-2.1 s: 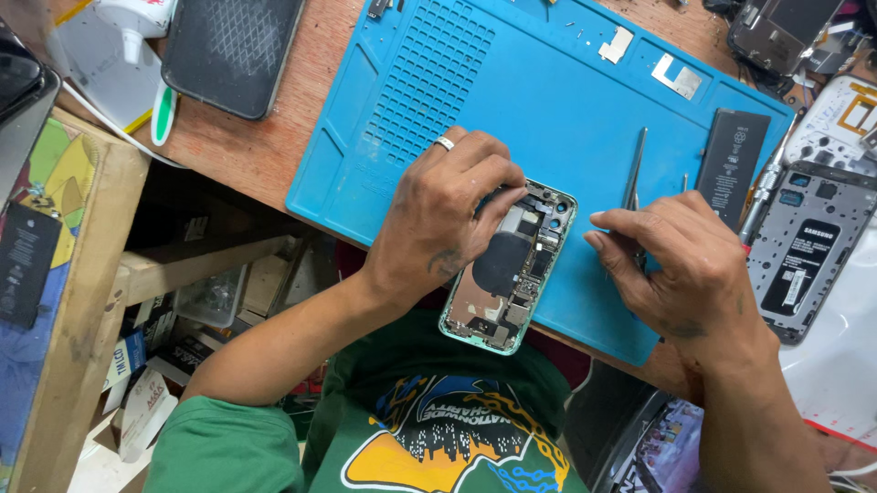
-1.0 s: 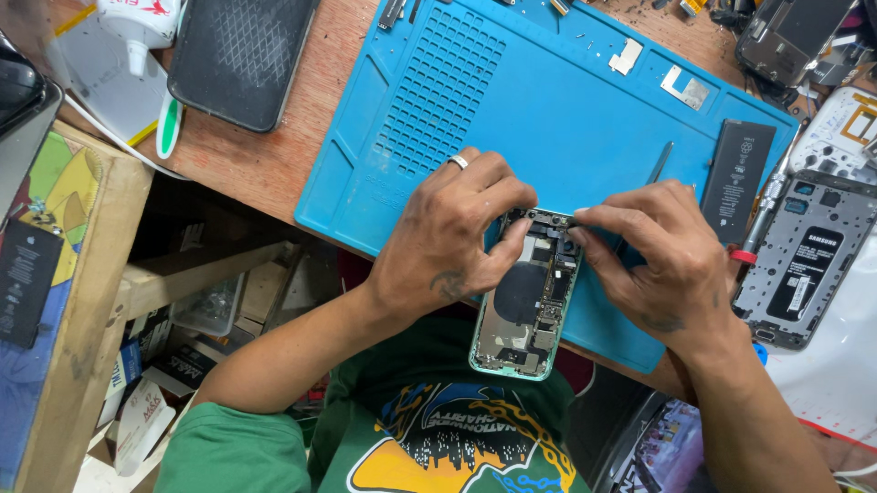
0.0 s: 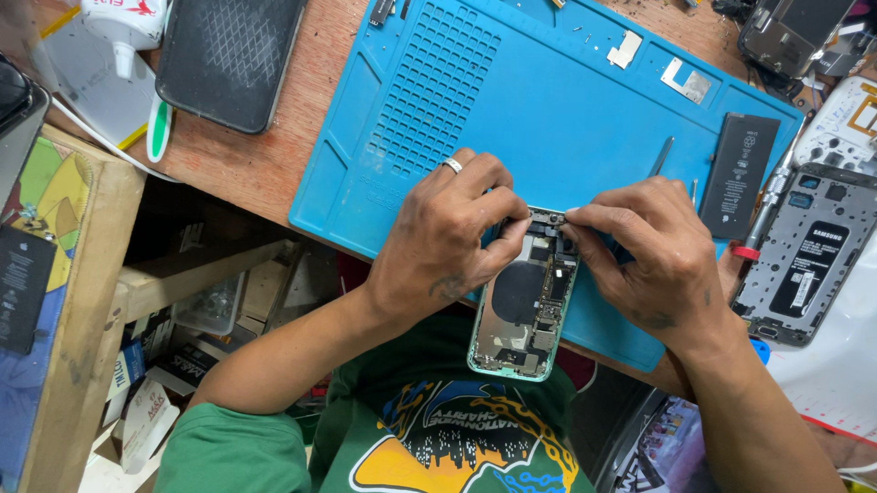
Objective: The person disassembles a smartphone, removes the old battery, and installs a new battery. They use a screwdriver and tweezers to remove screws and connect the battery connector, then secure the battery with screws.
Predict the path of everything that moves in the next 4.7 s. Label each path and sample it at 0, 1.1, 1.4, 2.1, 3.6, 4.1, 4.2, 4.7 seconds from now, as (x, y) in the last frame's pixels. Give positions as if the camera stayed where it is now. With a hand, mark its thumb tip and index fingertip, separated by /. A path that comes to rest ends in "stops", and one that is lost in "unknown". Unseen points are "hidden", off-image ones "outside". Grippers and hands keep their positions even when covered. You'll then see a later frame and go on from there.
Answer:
left hand: (524, 224)/(511, 220) (525, 222)/(517, 202) (528, 220)/(519, 202) (531, 218)/(522, 200) (537, 242)/(540, 217) (541, 242)/(540, 225) stops
right hand: (567, 229)/(578, 216) (574, 221)/(582, 208) (573, 221)/(581, 208) (576, 221)/(581, 207) (590, 279)/(583, 245) (565, 268)/(566, 245) (564, 264)/(568, 244) (555, 264)/(561, 249)

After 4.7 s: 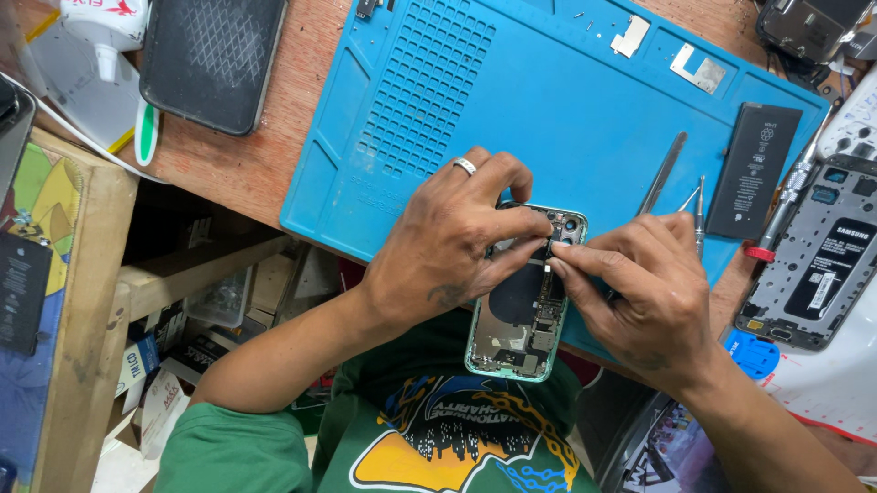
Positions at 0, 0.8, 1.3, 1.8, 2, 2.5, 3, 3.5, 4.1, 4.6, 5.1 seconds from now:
left hand: (539, 248)/(537, 232) (540, 245)/(534, 229) (536, 235)/(544, 222) (530, 230)/(557, 221) (521, 228)/(555, 216) (537, 237)/(545, 228) (539, 236)/(523, 216) (525, 228)/(528, 201) (521, 224)/(520, 200) (517, 219)/(521, 205) (512, 218)/(522, 197)
right hand: (556, 266)/(561, 252) (560, 254)/(568, 238) (597, 226)/(589, 214) (581, 233)/(579, 217) (580, 233)/(577, 217) (580, 235)/(580, 216) (584, 241)/(585, 228) (580, 244)/(585, 230) (577, 246)/(580, 233) (580, 250)/(569, 226) (576, 247)/(566, 222)

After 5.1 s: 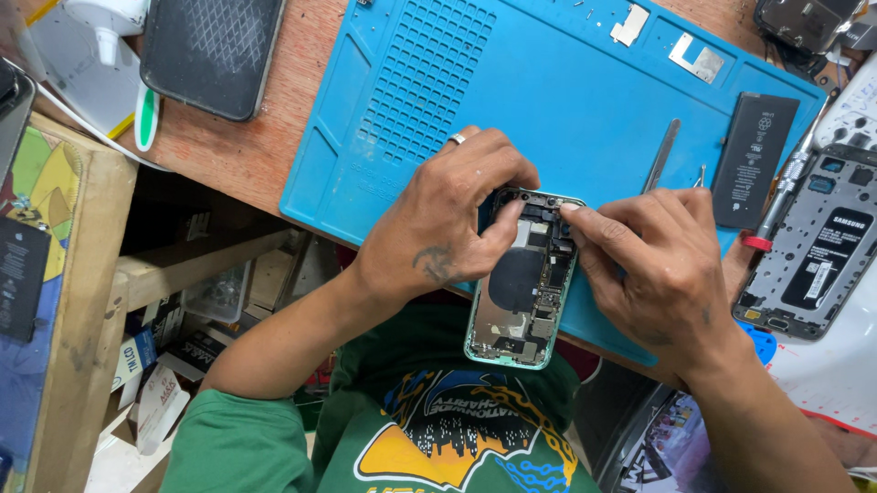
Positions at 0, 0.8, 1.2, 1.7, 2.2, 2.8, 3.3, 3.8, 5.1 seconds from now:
left hand: (512, 206)/(522, 185) (514, 211)/(523, 180) (513, 224)/(524, 208) (536, 272)/(534, 238) (526, 262)/(537, 236) (520, 257)/(540, 233) (519, 257)/(536, 233) (507, 250)/(528, 229) (521, 256)/(518, 243)
right hand: (576, 237)/(566, 211) (583, 230)/(581, 210) (591, 263)/(579, 250) (589, 275)/(565, 251) (589, 282)/(559, 244) (589, 288)/(555, 248) (585, 285)/(559, 246) (580, 284)/(557, 248) (582, 278)/(555, 250)

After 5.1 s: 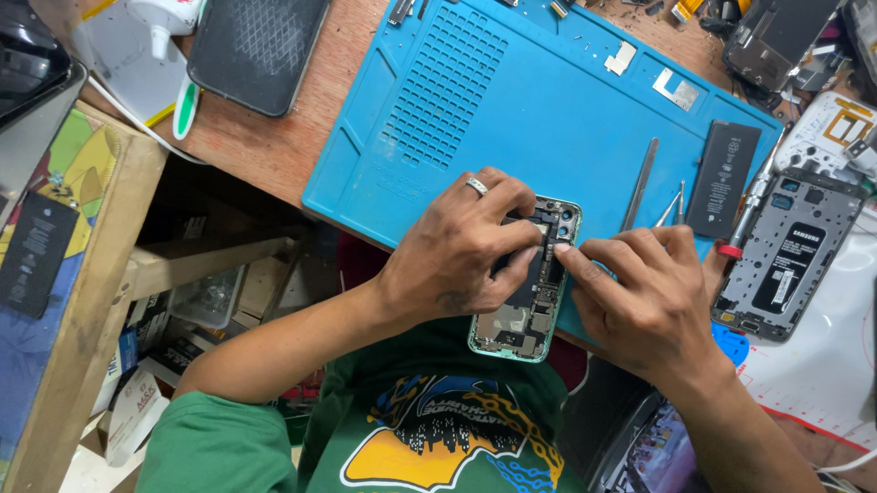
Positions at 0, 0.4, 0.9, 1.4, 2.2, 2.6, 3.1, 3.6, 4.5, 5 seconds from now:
left hand: (528, 253)/(526, 240) (526, 253)/(526, 243) (520, 266)/(527, 253) (522, 271)/(543, 247) (521, 265)/(536, 245) (521, 264)/(535, 247) (517, 261)/(534, 243) (518, 253)/(520, 245) (515, 256)/(536, 241) (516, 257)/(533, 246)
right hand: (580, 279)/(558, 250) (577, 283)/(562, 249) (595, 270)/(578, 251) (581, 284)/(559, 254) (579, 286)/(552, 258) (577, 289)/(548, 259) (562, 299)/(551, 258) (565, 294)/(551, 259) (576, 279)/(547, 251) (575, 277)/(546, 253)

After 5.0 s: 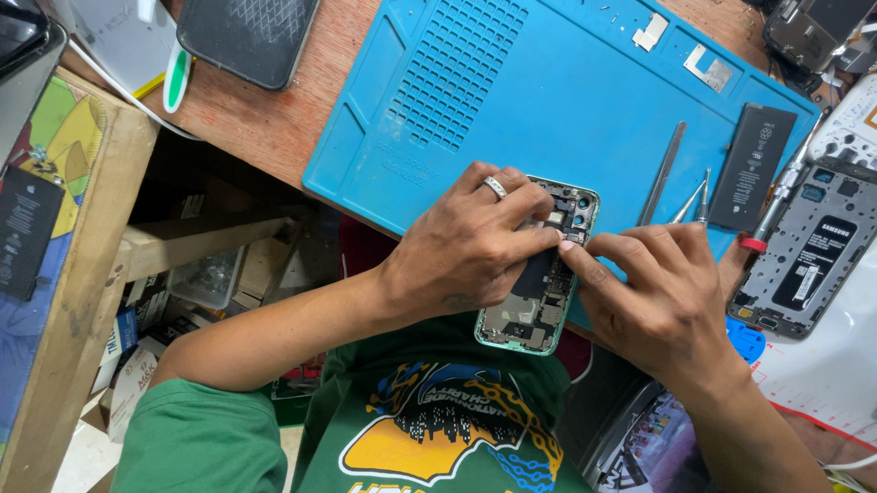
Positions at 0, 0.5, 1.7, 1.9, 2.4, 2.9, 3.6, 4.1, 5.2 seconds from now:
left hand: (528, 246)/(547, 236) (529, 246)/(545, 232) (529, 243)/(541, 236) (530, 242)/(542, 232) (527, 246)/(546, 230) (529, 252)/(550, 230) (532, 251)/(549, 230) (515, 218)/(540, 211) (488, 187)/(516, 176)
right hand: (589, 269)/(561, 243) (578, 288)/(565, 251) (587, 278)/(559, 250) (576, 287)/(558, 251) (572, 284)/(560, 249) (625, 266)/(608, 240) (602, 270)/(588, 245) (635, 247)/(618, 222) (717, 225)/(778, 121)

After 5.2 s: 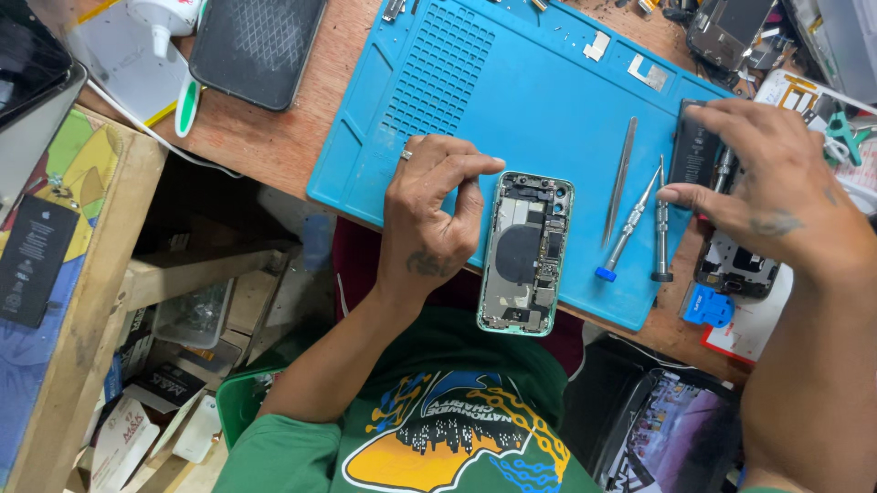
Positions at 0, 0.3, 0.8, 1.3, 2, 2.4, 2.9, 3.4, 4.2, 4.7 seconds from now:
black iPhone battery: (695, 151) (697, 151) (698, 149) (740, 161) (748, 242) (559, 231) (549, 243) (517, 249) stops
left hand: (472, 179)/(495, 166) (472, 178)/(494, 168) (471, 176)/(493, 165) (469, 173)/(488, 162) (476, 209)/(499, 182) (541, 232)/(542, 163) (510, 247)/(503, 188) (492, 344)/(483, 231) (498, 342)/(490, 239) (503, 337)/(500, 257)
right hand: (665, 202)/(695, 112) (667, 199)/(709, 101) (680, 194)/(711, 93) (735, 159)/(771, 139) (767, 297)/(806, 308) (577, 262)/(630, 250) (564, 237)/(583, 193) (533, 244)/(544, 197) (530, 232)/(532, 190) (527, 226)/(529, 186)

